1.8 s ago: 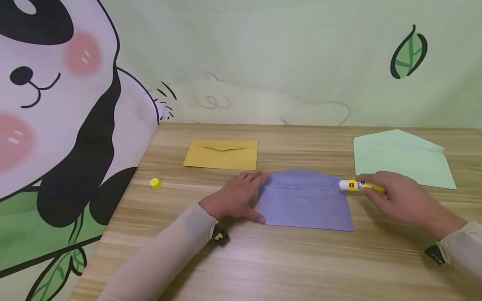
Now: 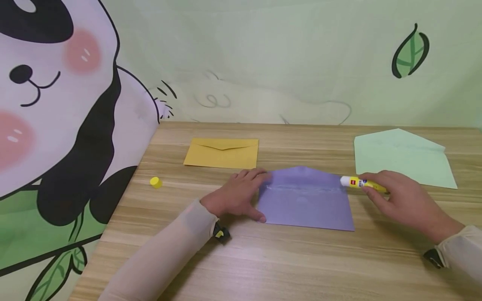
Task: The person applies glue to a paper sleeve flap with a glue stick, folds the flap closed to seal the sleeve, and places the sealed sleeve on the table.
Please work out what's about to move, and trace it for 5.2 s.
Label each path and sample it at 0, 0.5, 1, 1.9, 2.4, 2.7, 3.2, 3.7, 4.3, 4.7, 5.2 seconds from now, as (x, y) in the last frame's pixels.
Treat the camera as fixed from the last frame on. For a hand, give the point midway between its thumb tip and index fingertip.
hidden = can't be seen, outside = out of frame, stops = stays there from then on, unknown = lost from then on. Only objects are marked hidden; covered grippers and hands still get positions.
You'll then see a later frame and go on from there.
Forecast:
left hand: (265, 193) (264, 193) (264, 197) (265, 200) (266, 200) (267, 200) (268, 201) (273, 200) (281, 195) (289, 193) (292, 196)

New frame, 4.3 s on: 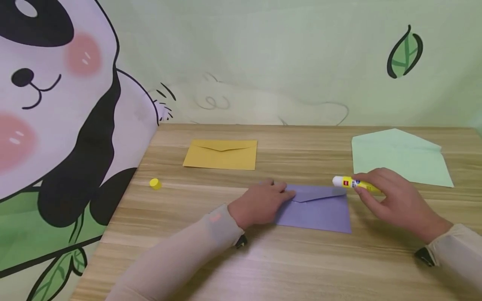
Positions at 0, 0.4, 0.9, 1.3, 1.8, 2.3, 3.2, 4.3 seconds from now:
yellow and white glue stick: (357, 184) (356, 184) (357, 184) (358, 183) (358, 184) (358, 184) (367, 173) (368, 177)
left hand: (280, 195) (287, 193) (291, 195) (296, 198) (303, 204) (308, 203) (318, 197) (301, 202)
right hand: (343, 183) (343, 183) (343, 183) (345, 183) (346, 184) (344, 183) (352, 172) (355, 176)

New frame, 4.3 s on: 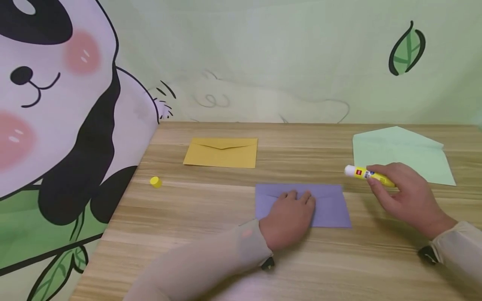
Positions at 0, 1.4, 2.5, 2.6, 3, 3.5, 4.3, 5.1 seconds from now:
purple envelope: (302, 205) (301, 204) (301, 193) (303, 189) (302, 175) (301, 164) (299, 159) (299, 157)
yellow and white glue stick: (369, 175) (366, 175) (364, 173) (364, 174) (366, 173) (363, 174) (359, 174) (365, 176)
left hand: (302, 200) (287, 202) (285, 193) (286, 190) (287, 177) (286, 167) (286, 161) (285, 159)

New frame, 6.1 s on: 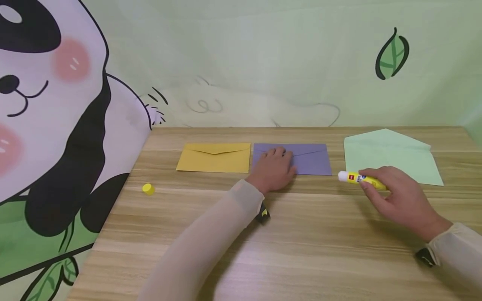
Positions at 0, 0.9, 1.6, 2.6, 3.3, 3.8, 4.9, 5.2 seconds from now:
light green envelope: (391, 160) (391, 160) (390, 162) (386, 175) (383, 193) (378, 203) (342, 216) (330, 216)
yellow and white glue stick: (361, 179) (383, 182) (384, 185) (384, 186) (383, 186) (384, 184) (366, 192) (352, 198)
left hand: (287, 158) (336, 178) (338, 185) (344, 201) (334, 214) (329, 220) (291, 227) (280, 227)
right hand: (348, 178) (368, 180) (370, 183) (369, 183) (367, 183) (370, 182) (351, 190) (340, 196)

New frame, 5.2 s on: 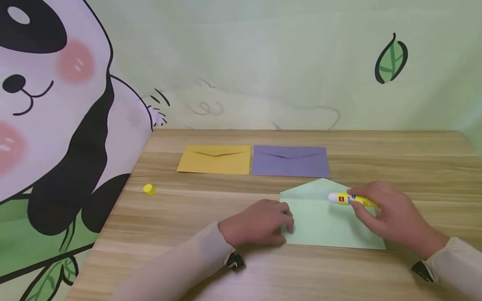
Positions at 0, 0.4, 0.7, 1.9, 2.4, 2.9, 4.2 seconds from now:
light green envelope: (330, 217) (318, 218) (308, 216) (303, 216) stops
yellow and white glue stick: (352, 200) (344, 202) (336, 202) (311, 199) (284, 197) (271, 197) (274, 195)
left hand: (280, 229) (270, 227) (263, 223) (256, 210) stops
right hand: (340, 197) (332, 199) (325, 199) (300, 197) (276, 196) (262, 195) (270, 195)

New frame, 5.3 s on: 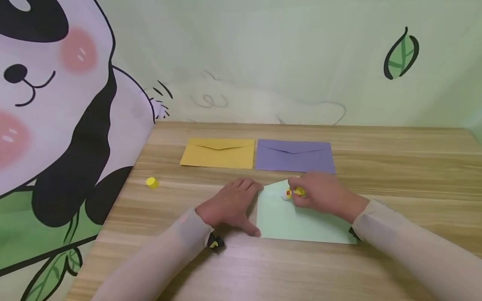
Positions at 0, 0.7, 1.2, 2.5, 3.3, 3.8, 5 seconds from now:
yellow and white glue stick: (295, 192) (314, 193) (326, 194) (354, 195) (317, 194) (286, 192) (314, 194)
right hand: (288, 192) (306, 193) (317, 194) (343, 196) (309, 193) (281, 191) (306, 192)

